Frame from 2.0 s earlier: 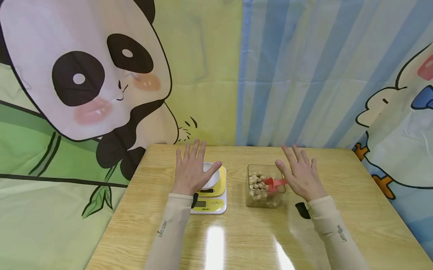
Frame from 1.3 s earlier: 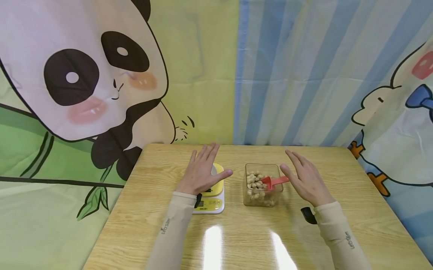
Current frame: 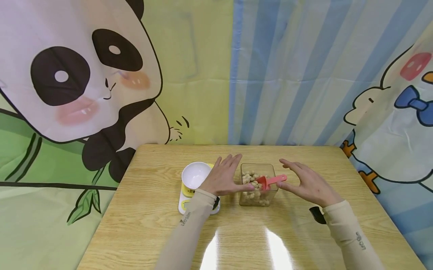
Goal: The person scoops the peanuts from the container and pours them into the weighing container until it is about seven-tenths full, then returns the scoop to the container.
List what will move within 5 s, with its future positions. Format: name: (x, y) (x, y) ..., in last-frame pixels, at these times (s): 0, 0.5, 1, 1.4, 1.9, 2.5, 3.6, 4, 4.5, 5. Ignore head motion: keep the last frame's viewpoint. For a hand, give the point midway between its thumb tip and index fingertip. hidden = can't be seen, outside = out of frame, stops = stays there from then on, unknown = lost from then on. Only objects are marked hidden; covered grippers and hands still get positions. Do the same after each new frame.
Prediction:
left hand: (246, 171) (251, 176) (251, 177) (252, 177) (252, 176) (252, 177) (252, 176) (251, 175) (241, 171) (215, 169)
right hand: (279, 172) (277, 179) (275, 182) (272, 185) (272, 182) (273, 177) (279, 180) stops

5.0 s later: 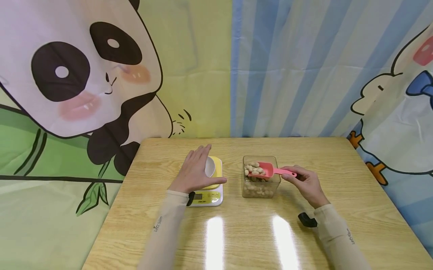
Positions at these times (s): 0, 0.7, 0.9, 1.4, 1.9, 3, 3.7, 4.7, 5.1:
red plastic scoop: (272, 171) (269, 169) (268, 168) (271, 168) (273, 166) (260, 152) (238, 147) (221, 157) (219, 162)
scoopful of peanuts: (256, 170) (254, 169) (253, 168) (256, 167) (258, 165) (245, 150) (221, 146) (208, 158) (200, 172)
left hand: (216, 162) (191, 170) (192, 171) (194, 170) stops
right hand: (283, 173) (280, 171) (280, 170) (282, 171) (284, 169) (272, 154) (249, 148) (231, 156) (226, 160)

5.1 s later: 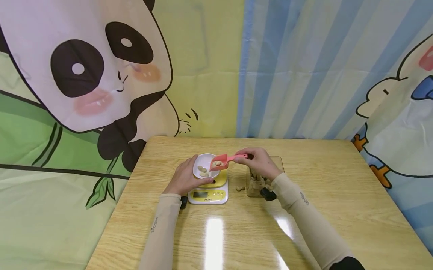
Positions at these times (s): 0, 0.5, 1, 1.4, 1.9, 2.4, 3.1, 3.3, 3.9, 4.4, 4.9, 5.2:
red plastic scoop: (226, 160) (227, 159) (228, 157) (240, 153) (269, 148) (280, 159) (280, 165) stops
left hand: (202, 167) (203, 167) (203, 167) (203, 167) (203, 167) (203, 167) (203, 166) (207, 161) (246, 165) (255, 169) stops
right hand: (233, 159) (232, 157) (235, 155) (251, 151) (282, 147) (293, 158) (286, 164) stops

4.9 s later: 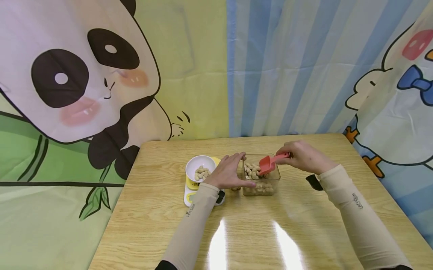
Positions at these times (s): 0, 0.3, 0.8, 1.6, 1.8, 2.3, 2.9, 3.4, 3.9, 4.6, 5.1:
red plastic scoop: (271, 162) (270, 162) (266, 162) (264, 162) (264, 163) (263, 167) (264, 168) (265, 168) (263, 166) (265, 166) (262, 168)

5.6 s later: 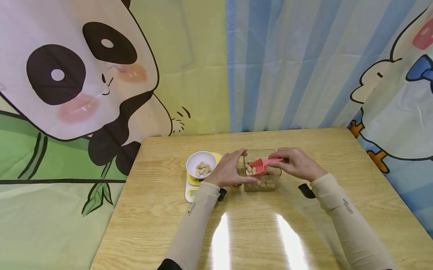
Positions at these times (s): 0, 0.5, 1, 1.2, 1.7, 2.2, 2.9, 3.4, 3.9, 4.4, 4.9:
red plastic scoop: (263, 165) (265, 165) (270, 164) (271, 163) (274, 161) (273, 161) (272, 159) (273, 158) (268, 150) (243, 145) (219, 153)
peanut in shell: hidden hidden (257, 167) (258, 164) (259, 161) (259, 161) (259, 159) (259, 158) (254, 149) (229, 146) (208, 156)
left hand: (251, 165) (251, 165) (251, 165) (251, 164) (250, 163) (245, 161) (201, 159) (199, 164) stops
right hand: (269, 164) (275, 163) (280, 162) (282, 163) (284, 164) (284, 164) (284, 163) (285, 162) (280, 152) (255, 146) (226, 151)

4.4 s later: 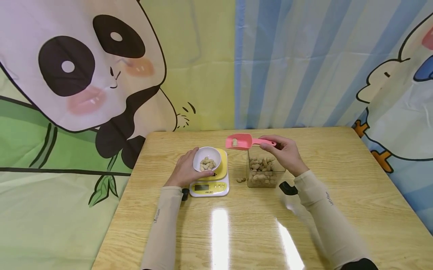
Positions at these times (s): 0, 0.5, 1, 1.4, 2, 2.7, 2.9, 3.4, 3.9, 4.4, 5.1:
red plastic scoop: (249, 142) (225, 148) (222, 153) (223, 149) (253, 147) (277, 151) (280, 154) (279, 156) stops
peanut in shell: (235, 143) (213, 151) (212, 159) hidden hidden hidden hidden hidden hidden hidden hidden
left hand: (203, 160) (203, 160) (204, 160) (204, 160) (204, 160) (204, 160) (204, 160) (204, 160) (204, 160) (207, 157) (249, 163)
right hand: (261, 142) (232, 147) (225, 152) (229, 149) (262, 146) (287, 150) (288, 152) (286, 155) (283, 157) stops

